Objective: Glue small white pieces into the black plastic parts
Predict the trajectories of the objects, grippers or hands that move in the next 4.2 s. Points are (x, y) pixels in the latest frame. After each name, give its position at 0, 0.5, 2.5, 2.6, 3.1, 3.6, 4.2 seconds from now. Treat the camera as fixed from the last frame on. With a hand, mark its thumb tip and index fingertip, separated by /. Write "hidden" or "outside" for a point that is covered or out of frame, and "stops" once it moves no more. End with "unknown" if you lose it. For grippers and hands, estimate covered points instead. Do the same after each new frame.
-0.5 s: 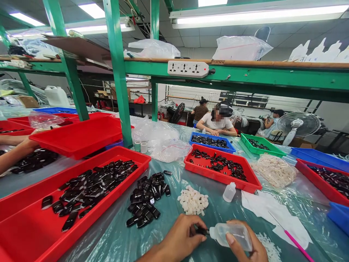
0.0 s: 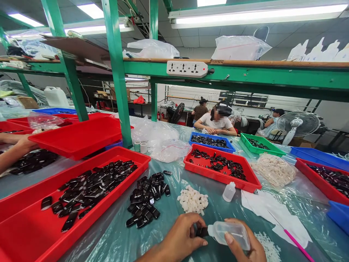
large translucent glue bottle: hidden hidden hidden (235, 220) (230, 217) (229, 213) (229, 213)
black plastic part: (202, 232) (203, 231) (204, 229) (203, 229) (193, 205) (191, 204) (195, 208)
left hand: (208, 246)/(207, 232) (209, 245)/(206, 231) (209, 242)/(206, 228) (209, 242)/(206, 228) (202, 211)/(200, 211) (200, 208)/(198, 208) (203, 214)/(202, 215)

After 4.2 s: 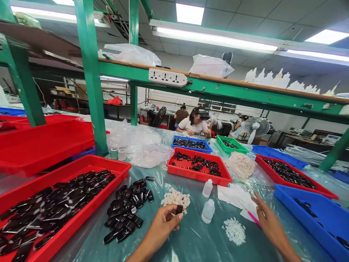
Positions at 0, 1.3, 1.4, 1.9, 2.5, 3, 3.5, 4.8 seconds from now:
black plastic part: (179, 210) (202, 219) (203, 220) (213, 213) (208, 224) (207, 229) (209, 226) (169, 207)
white tissue: (232, 194) (235, 192) (231, 198) (223, 211) (226, 213) (226, 218) (237, 200) (235, 193)
right hand: (256, 204)/(253, 190) (226, 185)/(223, 182) (222, 190)/(217, 187) (209, 205)/(206, 209) (217, 211)/(210, 204) (215, 212)/(209, 209) (226, 191)/(224, 194) (242, 194)/(243, 191)

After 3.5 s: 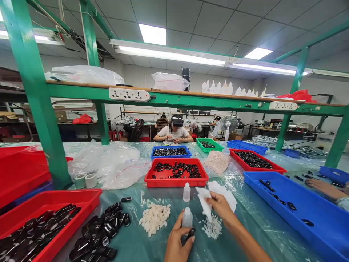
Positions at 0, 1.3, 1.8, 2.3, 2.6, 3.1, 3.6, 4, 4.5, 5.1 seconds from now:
black plastic part: (190, 234) (145, 229) (143, 231) (143, 230) (142, 231) (143, 231) (143, 233) (149, 239) (151, 245) (158, 253)
white tissue: (205, 201) (210, 194) (206, 193) stops
white tissue: (225, 195) (225, 195) (225, 195) (225, 195) (224, 199) (229, 179) (220, 203) (215, 208) stops
pink-handled needle tool: (231, 212) (231, 212) (231, 212) (231, 212) (233, 203) (238, 188) (231, 200) (223, 215) stops
left hand: (191, 237)/(194, 232) (149, 230)/(153, 226) (147, 231)/(151, 227) (148, 231)/(151, 227) (148, 231)/(150, 228) (148, 231)/(151, 227) (148, 233)/(151, 234) (153, 240)/(156, 242) (156, 248)/(157, 243) (162, 257)/outside
right hand: (201, 194)/(200, 197) (219, 192)/(220, 189) (215, 197)/(214, 194) (227, 196)/(228, 191) (229, 201)/(230, 199) (237, 179)/(237, 179) (229, 202)/(221, 194) (178, 230)/(171, 228) (169, 229)/(163, 233) (164, 246)/(160, 241)

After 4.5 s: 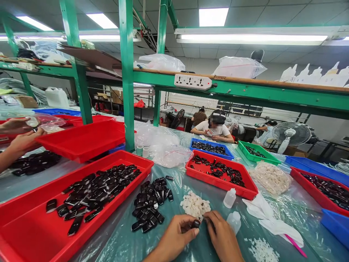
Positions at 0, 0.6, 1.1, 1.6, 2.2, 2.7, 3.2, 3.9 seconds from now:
black plastic part: (195, 224) (203, 236) (202, 235) (200, 237) (198, 230) (200, 231) (203, 237) (202, 243)
small white piece: hidden (208, 232) (207, 230) (206, 229) (204, 227) (206, 230) (209, 236) (210, 243)
left hand: (201, 231)/(198, 225) (210, 244)/(206, 254) (208, 239)/(209, 244) (210, 242)/(209, 251) (206, 236)/(207, 239) (207, 237)/(209, 239) (210, 243)/(212, 247) (212, 251)/(212, 253)
right hand: (210, 218)/(202, 218) (211, 234)/(205, 227) (211, 234)/(205, 224) (210, 242)/(205, 230) (215, 244)/(210, 229) (246, 236)/(242, 238) (221, 235)/(219, 238) (214, 239)/(212, 245)

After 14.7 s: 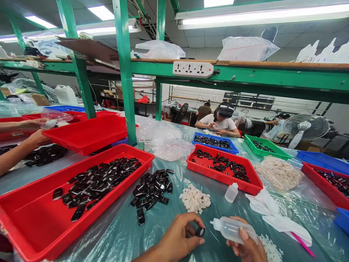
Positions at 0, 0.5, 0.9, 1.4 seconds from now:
large translucent glue bottle: (234, 230) (240, 216) (237, 216) (233, 216)
black plastic part: (200, 232) (200, 229) (193, 210) (186, 204)
left hand: (203, 243)/(203, 230) (204, 242)/(202, 229) (201, 216)/(197, 213) (186, 194)/(193, 206)
right hand: (240, 220)/(231, 219) (238, 218)/(237, 211) unknown

